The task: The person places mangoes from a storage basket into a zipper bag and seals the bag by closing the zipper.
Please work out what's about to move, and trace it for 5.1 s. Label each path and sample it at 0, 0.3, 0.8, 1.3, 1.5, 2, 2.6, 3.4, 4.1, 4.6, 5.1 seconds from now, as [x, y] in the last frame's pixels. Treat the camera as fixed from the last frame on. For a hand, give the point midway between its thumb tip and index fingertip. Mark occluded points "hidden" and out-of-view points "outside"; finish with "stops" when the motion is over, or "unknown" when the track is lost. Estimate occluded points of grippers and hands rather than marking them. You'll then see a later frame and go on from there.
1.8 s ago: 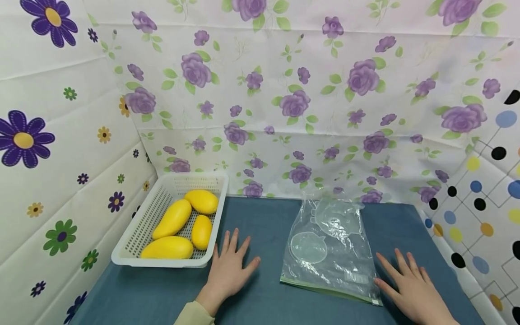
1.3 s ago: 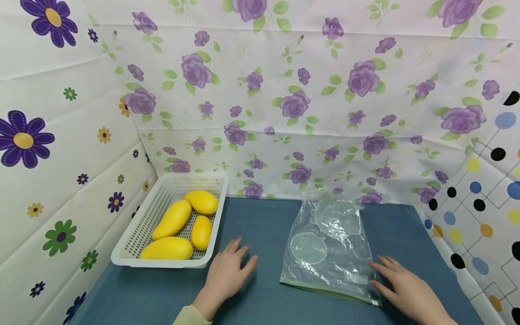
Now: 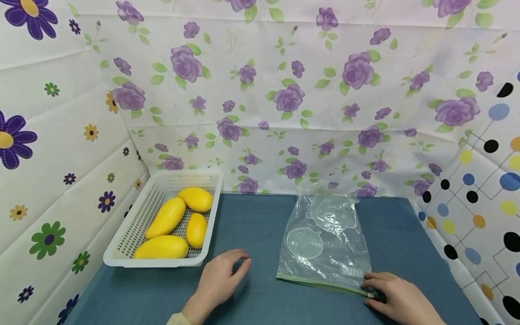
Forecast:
left hand: [249, 256] [248, 258] [250, 261] [249, 261] [249, 262] [248, 262] [247, 263] [247, 264] [242, 262] [230, 258] [214, 248]
right hand: [355, 293] [354, 292] [354, 291] [356, 289] [357, 288] [356, 289] [356, 287] [352, 268] [350, 273] [349, 267] [349, 267]

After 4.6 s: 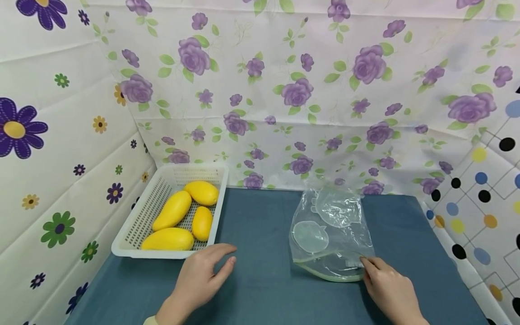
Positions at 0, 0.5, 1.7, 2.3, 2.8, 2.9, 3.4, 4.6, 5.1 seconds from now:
left hand: [236, 252] [220, 241] [173, 228] [174, 233] [175, 236] [174, 237] [180, 238] stops

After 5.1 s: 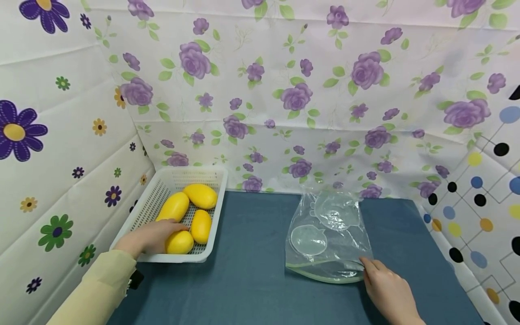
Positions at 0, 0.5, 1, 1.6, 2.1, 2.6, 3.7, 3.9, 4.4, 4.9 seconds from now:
large yellow mango: [172, 243] [171, 242] [170, 238] [167, 228] [163, 218] [185, 221] [254, 249] [270, 263] [290, 282] [304, 290]
left hand: [179, 240] [179, 240] [177, 235] [175, 224] [169, 214] [192, 216] [261, 243] [275, 255] [294, 274] [305, 283]

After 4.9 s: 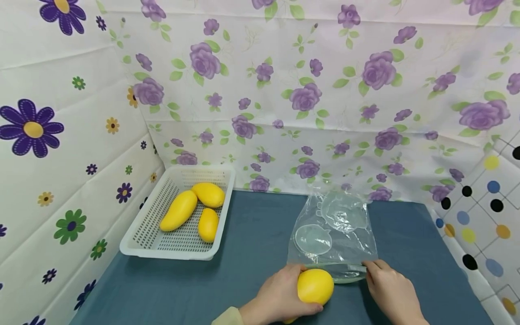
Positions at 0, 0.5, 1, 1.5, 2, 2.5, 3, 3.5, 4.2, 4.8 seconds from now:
large yellow mango: [310, 292] [311, 286] [310, 284] [310, 283] [310, 278] [315, 280] [318, 275] [322, 274] [326, 264] [328, 256]
left hand: [310, 284] [310, 281] [307, 278] [303, 281] [308, 277] [307, 278] [311, 274] [316, 277] [319, 268] [318, 259]

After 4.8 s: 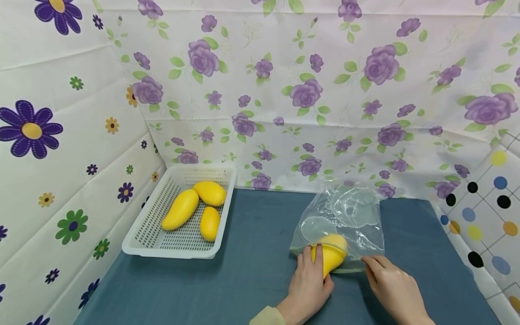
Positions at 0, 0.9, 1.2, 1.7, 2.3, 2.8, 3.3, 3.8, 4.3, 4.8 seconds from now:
large yellow mango: [330, 255] [333, 252] [332, 246] [327, 233] [331, 232] [340, 223] stops
left hand: [320, 257] [324, 255] [323, 248] [318, 237] [321, 238] [324, 244] [325, 245] [320, 268] [299, 270] [270, 264]

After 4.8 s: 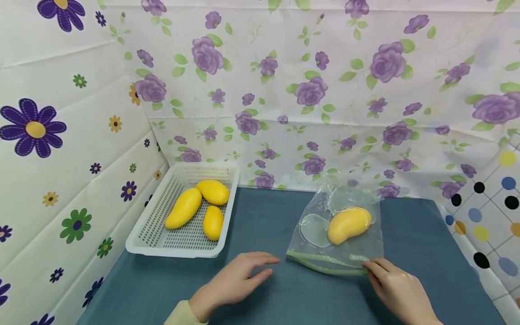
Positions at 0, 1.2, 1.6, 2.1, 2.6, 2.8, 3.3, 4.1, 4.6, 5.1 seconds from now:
left hand: [274, 263] [179, 224] [164, 222] [165, 216] [169, 215] [169, 215] [174, 212] [179, 210] [180, 207] [183, 210]

